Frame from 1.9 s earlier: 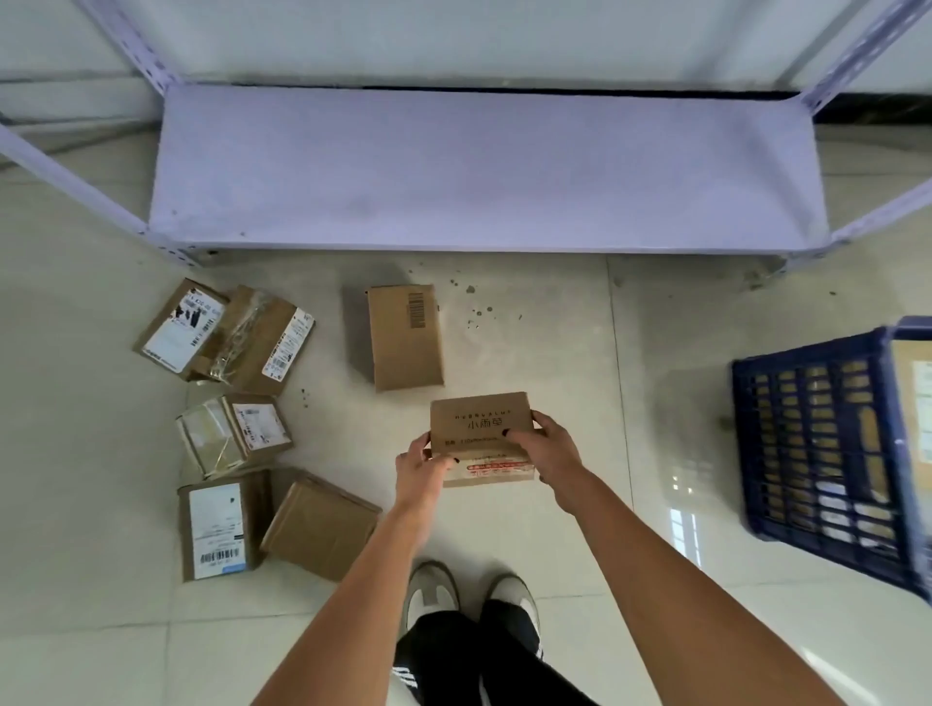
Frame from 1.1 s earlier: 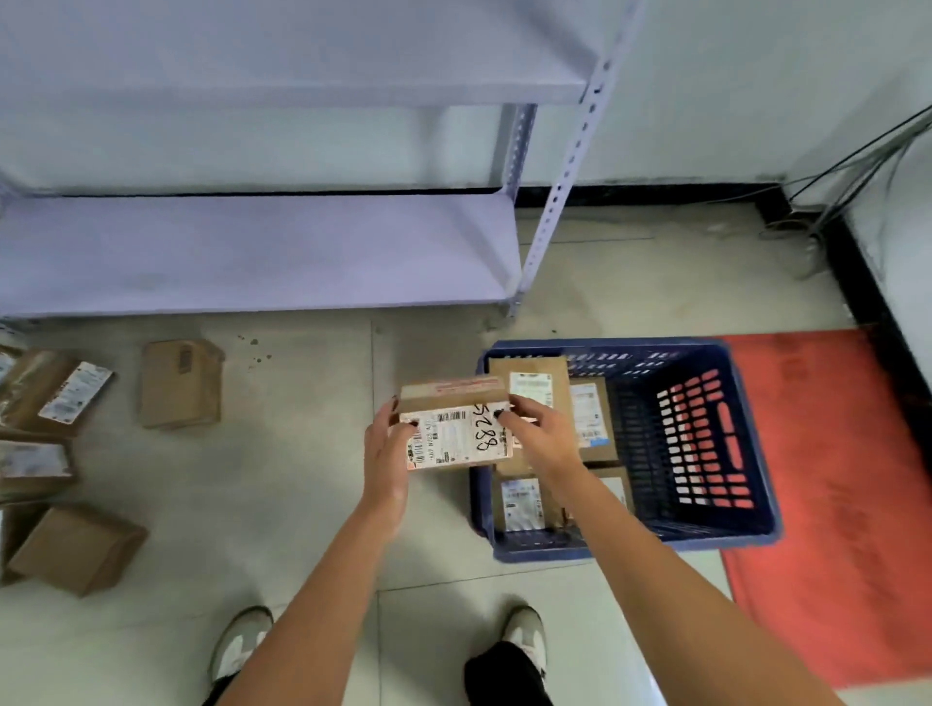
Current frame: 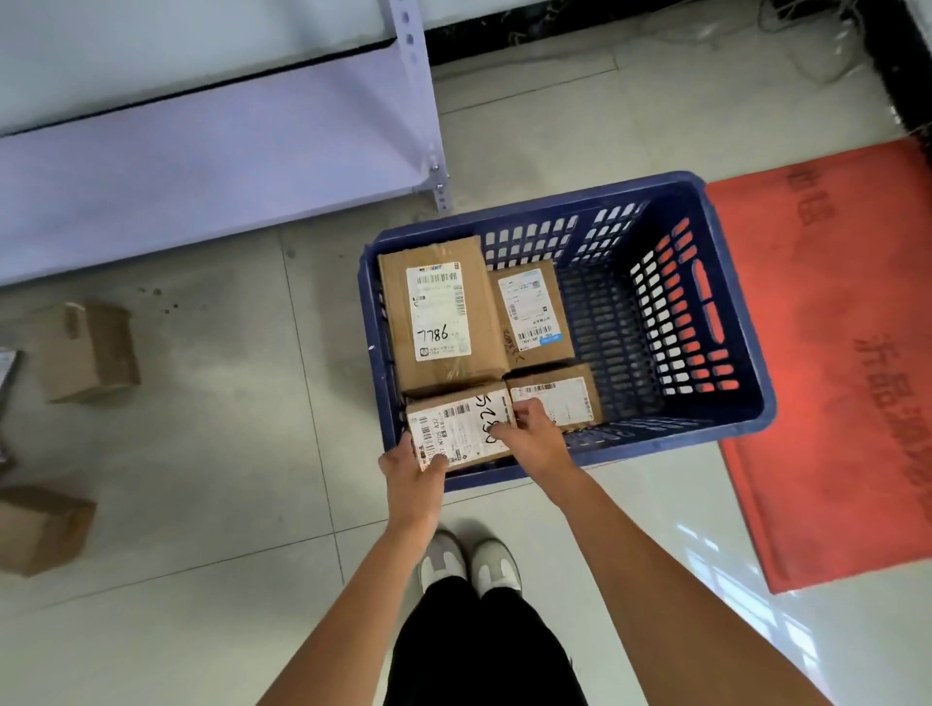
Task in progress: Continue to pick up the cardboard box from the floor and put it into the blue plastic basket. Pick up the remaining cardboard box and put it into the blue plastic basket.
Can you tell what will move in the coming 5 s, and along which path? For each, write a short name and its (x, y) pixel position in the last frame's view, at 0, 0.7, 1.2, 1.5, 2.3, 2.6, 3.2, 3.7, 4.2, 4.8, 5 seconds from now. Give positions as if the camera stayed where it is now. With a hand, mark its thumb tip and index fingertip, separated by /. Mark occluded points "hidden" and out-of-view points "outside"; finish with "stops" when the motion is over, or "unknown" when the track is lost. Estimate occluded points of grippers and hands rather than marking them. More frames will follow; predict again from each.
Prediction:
tall cardboard box with printed barcode: (87, 351) (87, 351) (87, 351) (87, 351) (87, 351) (85, 347) outside outside hidden hidden hidden
left hand: (440, 456)/(429, 428) (416, 441)/(402, 410) (181, 439)/(158, 402) outside outside (60, 400)/(56, 382) outside outside unknown
right hand: (493, 430)/(506, 415) (453, 439)/(468, 405) (195, 433)/(226, 377) outside/(22, 406) outside/(35, 388) (62, 386)/(109, 356) outside outside unknown

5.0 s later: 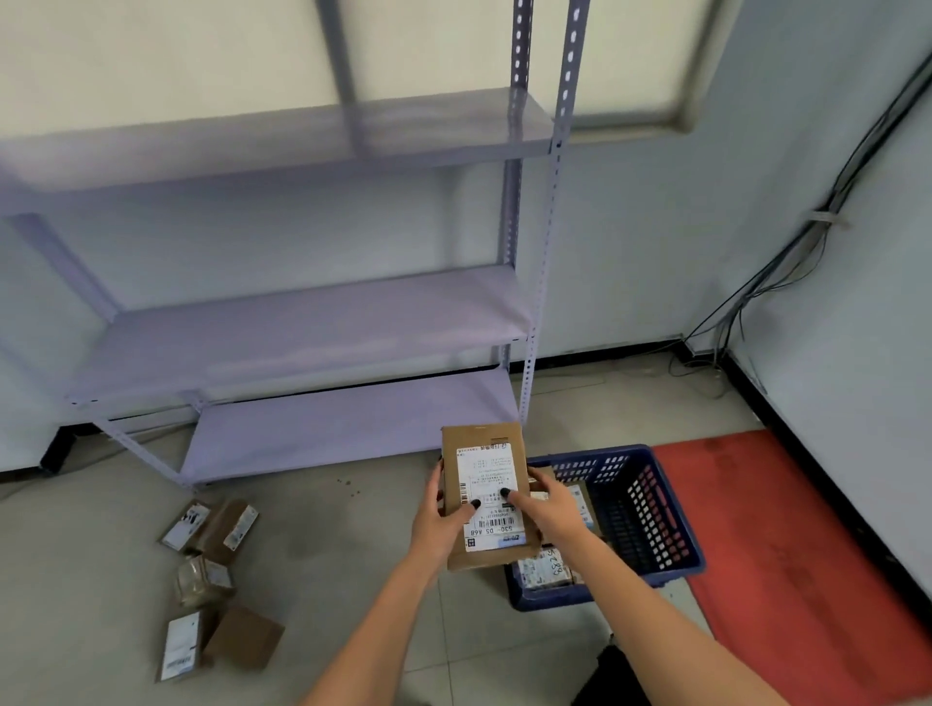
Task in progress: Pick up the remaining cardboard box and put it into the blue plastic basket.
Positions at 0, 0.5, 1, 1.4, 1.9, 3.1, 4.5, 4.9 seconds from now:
tall cardboard box with printed barcode: (488, 495) (637, 461) (642, 474) (598, 492) (579, 494) (582, 501) stops
left hand: (474, 503)/(443, 460) (639, 467)/(594, 437) (644, 487)/(611, 464) (598, 501)/(573, 483) (585, 512)/(565, 494) (666, 459)/(633, 436) (289, 593)/(274, 566) (134, 558)/(125, 534)
right hand: (507, 500)/(521, 477) (649, 469)/(649, 445) (652, 491)/(661, 475) (606, 507)/(617, 492) (588, 513)/(599, 496) (677, 466)/(673, 438) (343, 601)/(378, 545) (195, 537)/(242, 498)

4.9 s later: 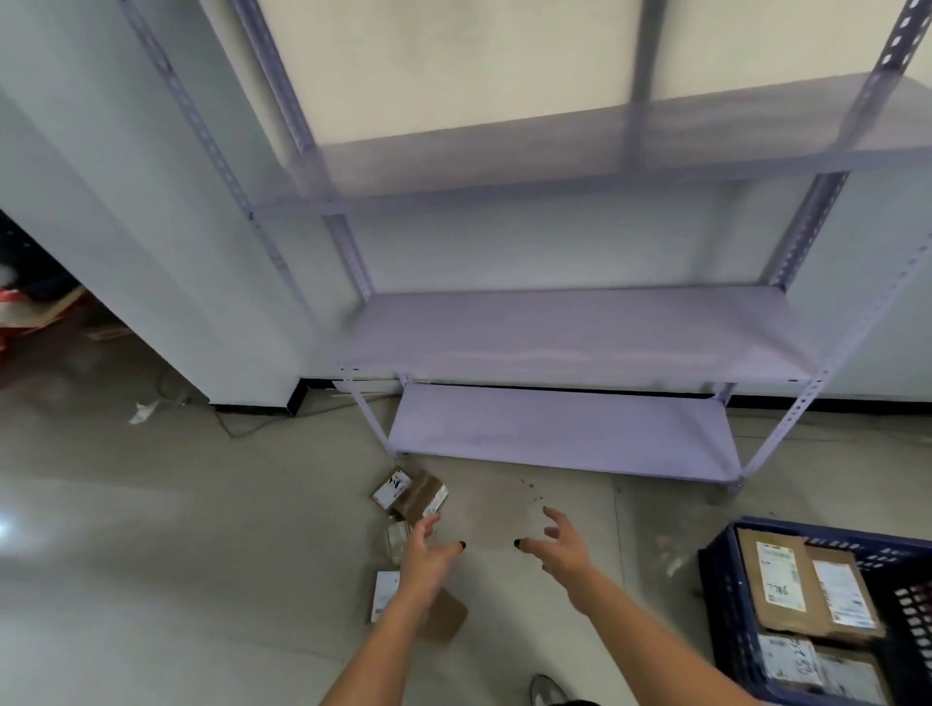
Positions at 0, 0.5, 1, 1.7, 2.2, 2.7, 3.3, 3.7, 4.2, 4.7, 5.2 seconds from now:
cardboard box with white and blue label: (386, 595) (386, 595) (386, 595) (387, 596) (344, 586) (375, 608) outside outside outside outside (869, 673)
left hand: (461, 549)/(444, 519) (330, 515)/(329, 494) (320, 562)/(325, 543) (376, 598)/(371, 583) (329, 589)/(333, 566) (347, 610)/(362, 563) outside/(686, 674) (879, 688)/(831, 634) outside outside/(913, 643) (865, 678)/(832, 658)
right hand: (515, 545)/(540, 511) (391, 529)/(427, 510) (353, 572)/(382, 555) (383, 592)/(403, 582) (343, 582)/(362, 569) (380, 614)/(413, 591) outside/(799, 705) outside outside outside (904, 690)/(893, 672)

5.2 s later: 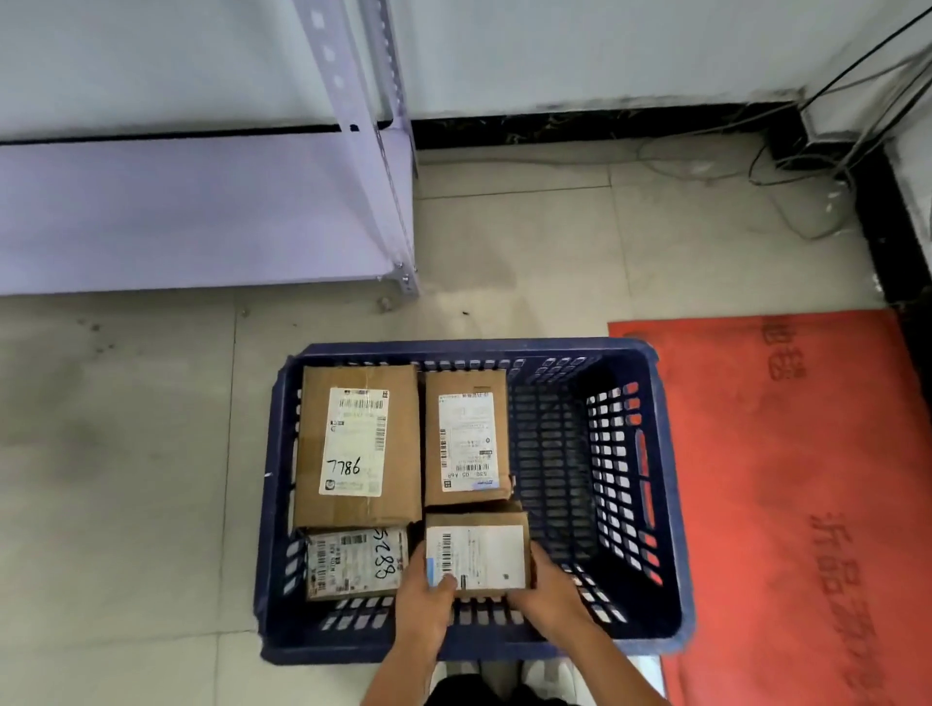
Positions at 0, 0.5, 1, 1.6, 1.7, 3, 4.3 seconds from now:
left hand: (449, 580)/(430, 544) (429, 670)/(392, 593) unknown
right hand: (497, 589)/(508, 547) (534, 682)/(554, 596) unknown

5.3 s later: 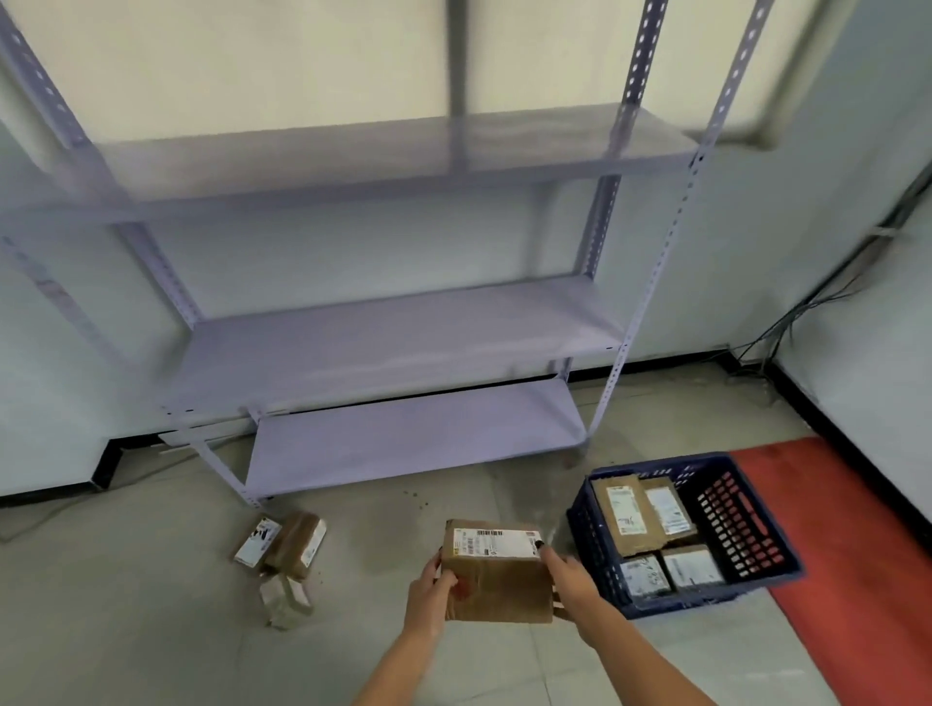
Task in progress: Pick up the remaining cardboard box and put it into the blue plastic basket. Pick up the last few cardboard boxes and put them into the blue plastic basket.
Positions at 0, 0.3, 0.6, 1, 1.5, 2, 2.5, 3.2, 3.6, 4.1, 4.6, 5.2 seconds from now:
brown cardboard box with yellow-cornered label: (498, 571) (615, 537) (694, 503) (785, 465) (849, 489) (816, 537) (748, 558) (739, 561) (735, 561) (735, 563) (735, 563) (744, 571)
left hand: (451, 581)/(454, 558) (582, 548)/(585, 551) (674, 506)/(664, 502) (779, 465)/(761, 459) (858, 482)/(841, 482) (823, 526)/(797, 522) (743, 553)/(729, 549) (736, 555)/(720, 547) (734, 555)/(721, 550) (730, 554)/(722, 552) (732, 557)/(719, 553) (731, 563)/(723, 561)
right hand: (539, 547)/(542, 564) (653, 527)/(648, 537) (740, 486)/(739, 490) (827, 457)/(821, 460) (896, 482)/(883, 482) (860, 532)/(841, 518) (773, 555)/(775, 534) (759, 561)/(761, 533) (753, 564)/(750, 538) (738, 563)/(716, 531) (757, 567)/(758, 545) (753, 575)/(755, 554)

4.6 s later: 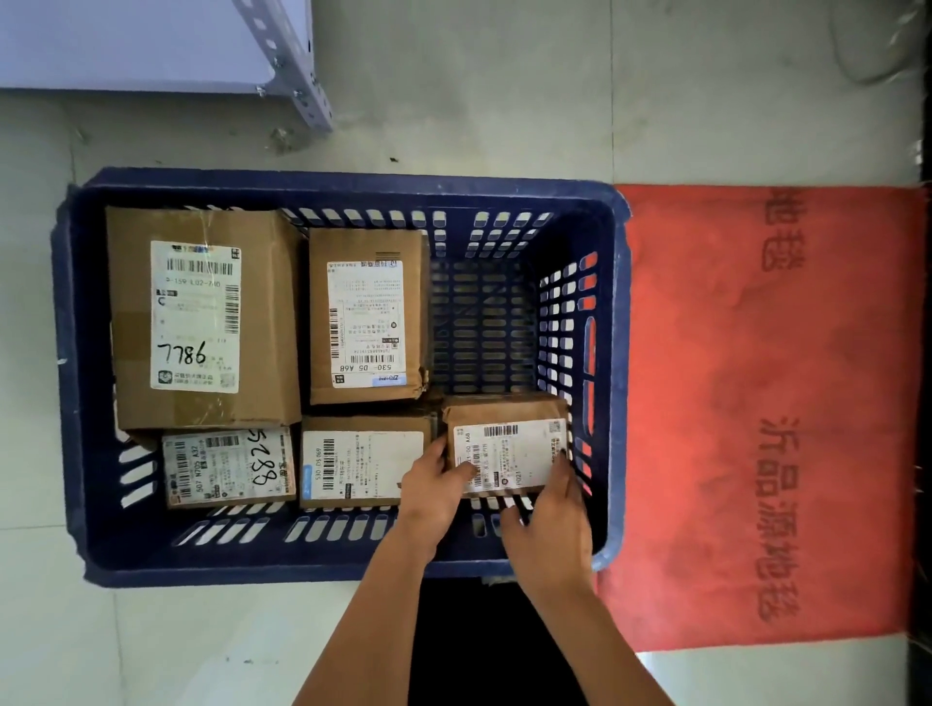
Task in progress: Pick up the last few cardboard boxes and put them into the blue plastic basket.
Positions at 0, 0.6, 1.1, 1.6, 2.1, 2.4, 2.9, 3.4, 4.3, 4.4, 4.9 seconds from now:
brown cardboard box with yellow-cornered label: (507, 447) (525, 456) (517, 457) (502, 441) (499, 434) (498, 431) (493, 429) (499, 439) hidden hidden hidden
blue plastic basket: (344, 376) (400, 357) (395, 363) (355, 395) stops
left hand: (472, 466)/(466, 436) (478, 462)/(480, 442) (469, 470)/(464, 427) (461, 467)/(448, 438) (477, 463)/(441, 413) (479, 458)/(454, 434) (483, 456)/(458, 435) (495, 488)/(482, 448) unknown
right hand: (512, 503)/(560, 446) (499, 507)/(548, 452) (507, 549)/(512, 515) (507, 526)/(522, 479) (500, 471)/(534, 416) (515, 458)/(537, 423) (505, 465)/(515, 437) (503, 506)/(527, 446) unknown

